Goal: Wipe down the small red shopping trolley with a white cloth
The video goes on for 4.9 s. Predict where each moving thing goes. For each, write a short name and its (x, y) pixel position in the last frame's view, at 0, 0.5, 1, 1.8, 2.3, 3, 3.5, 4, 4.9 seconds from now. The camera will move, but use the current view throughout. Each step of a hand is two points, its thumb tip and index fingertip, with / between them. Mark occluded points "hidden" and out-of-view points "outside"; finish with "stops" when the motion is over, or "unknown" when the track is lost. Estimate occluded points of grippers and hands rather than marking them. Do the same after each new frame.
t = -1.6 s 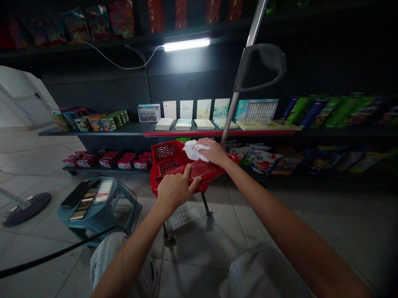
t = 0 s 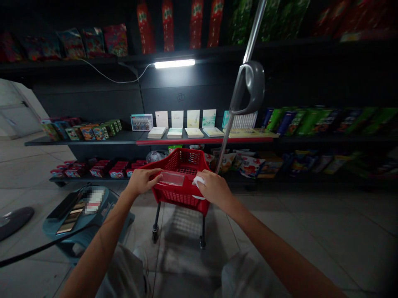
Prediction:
white cloth: (198, 181) (189, 181) (182, 184) (175, 183) (173, 185) (174, 171) (146, 155) (146, 168) (145, 139)
left hand: (161, 177)/(163, 171) (187, 184)/(186, 187) (165, 180)/(167, 185) (163, 185)/(161, 192) (152, 180)/(148, 187) (150, 183)/(154, 180) (146, 178)/(150, 178) (142, 176)/(138, 165) (139, 173)/(141, 166)
right hand: (198, 181)/(198, 184) (189, 182)/(188, 182) (183, 189)/(178, 186) (182, 194)/(176, 190) (180, 193)/(173, 187) (175, 177)/(174, 169) (151, 155)/(153, 147) (149, 170)/(151, 161) (155, 129)/(142, 129)

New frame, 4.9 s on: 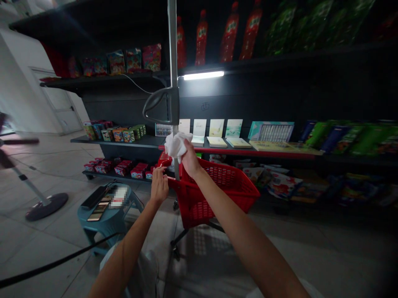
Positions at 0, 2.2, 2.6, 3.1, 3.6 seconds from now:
white cloth: (177, 145) (171, 159) (171, 171) (169, 163) (172, 173)
right hand: (188, 136)/(175, 135) (169, 148)/(171, 150) (171, 164)/(171, 165) (173, 152)/(174, 153) (173, 171)/(173, 169)

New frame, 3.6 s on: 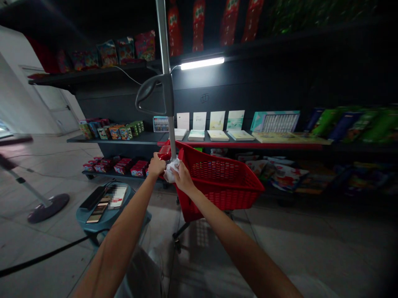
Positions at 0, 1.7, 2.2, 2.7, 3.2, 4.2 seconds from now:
small red shopping trolley: (208, 180) hidden (198, 177) (199, 176) (196, 176) (200, 175)
white cloth: (172, 170) (226, 186) (222, 182) (220, 183) (241, 177) (221, 182)
right hand: (172, 168)/(172, 165) (231, 188)/(225, 181) (224, 183)/(220, 179) (224, 186)/(219, 179) (246, 179)/(246, 172) (229, 187)/(223, 179)

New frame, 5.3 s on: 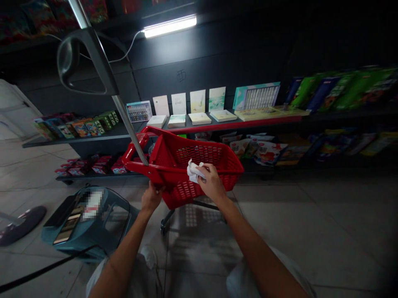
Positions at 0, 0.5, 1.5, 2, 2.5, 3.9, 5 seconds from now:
small red shopping trolley: (185, 170) (186, 169) (185, 167) (184, 166) (183, 166) (176, 165) (171, 166)
white cloth: (195, 171) (200, 172) (198, 172) (185, 171) (218, 172) (204, 169) (213, 171)
left hand: (163, 187)/(155, 182) (163, 189)/(158, 188) (176, 182)/(175, 166) (176, 186)/(176, 178) (174, 182)/(172, 172) (168, 176)/(166, 161) (167, 182)/(165, 165)
right hand: (202, 176)/(196, 168) (207, 175)/(200, 167) (206, 174)/(198, 167) (194, 174)/(185, 167) (225, 173)/(218, 167) (212, 170)/(204, 164) (221, 174)/(213, 166)

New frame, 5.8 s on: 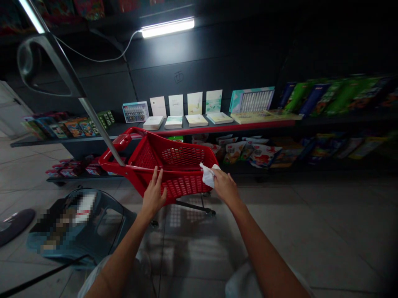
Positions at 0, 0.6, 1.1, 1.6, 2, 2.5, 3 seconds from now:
left hand: (165, 187)/(162, 169) (164, 184)/(161, 169) (165, 186)/(164, 171) (166, 185)/(165, 170) (164, 185)/(165, 169) (164, 186)/(164, 169) (155, 185)/(158, 176)

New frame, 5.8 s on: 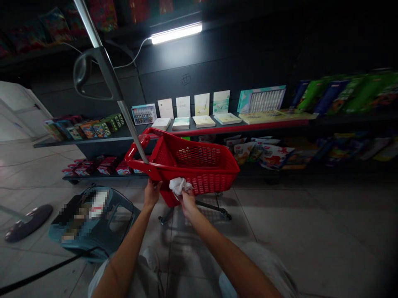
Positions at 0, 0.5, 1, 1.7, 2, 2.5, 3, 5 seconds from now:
white cloth: (179, 186) (228, 176) (184, 193) (254, 166) (210, 163) (202, 166) (193, 165) (208, 178)
left hand: (160, 181)/(156, 179) (160, 182)/(157, 179) (160, 181)/(156, 178) (159, 184)/(157, 180) (161, 184)/(157, 180) (163, 182)/(157, 181) (161, 183)/(157, 181) (174, 183)/(159, 178)
right hand: (180, 187)/(183, 185) (228, 176)/(232, 177) (182, 191)/(184, 190) (249, 169)/(255, 167) (213, 174)/(210, 168) (211, 171)/(207, 165) (203, 176)/(196, 167) (214, 181)/(211, 177)

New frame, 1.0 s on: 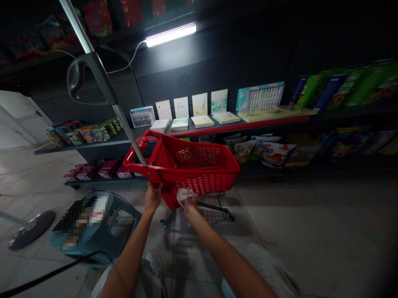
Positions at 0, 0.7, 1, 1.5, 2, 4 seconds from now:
white cloth: (185, 196) (256, 167) (210, 164) (202, 168) (193, 167) (209, 180)
left hand: (161, 184)/(157, 181) (159, 188)/(157, 184) (161, 187)/(158, 184) (163, 185)/(157, 184) (161, 186)/(158, 185) (174, 186)/(159, 182)
right hand: (183, 194)/(186, 193) (251, 169)/(257, 167) (214, 176)/(211, 169) (211, 173)/(207, 167) (203, 178)/(196, 169) (215, 183)/(212, 179)

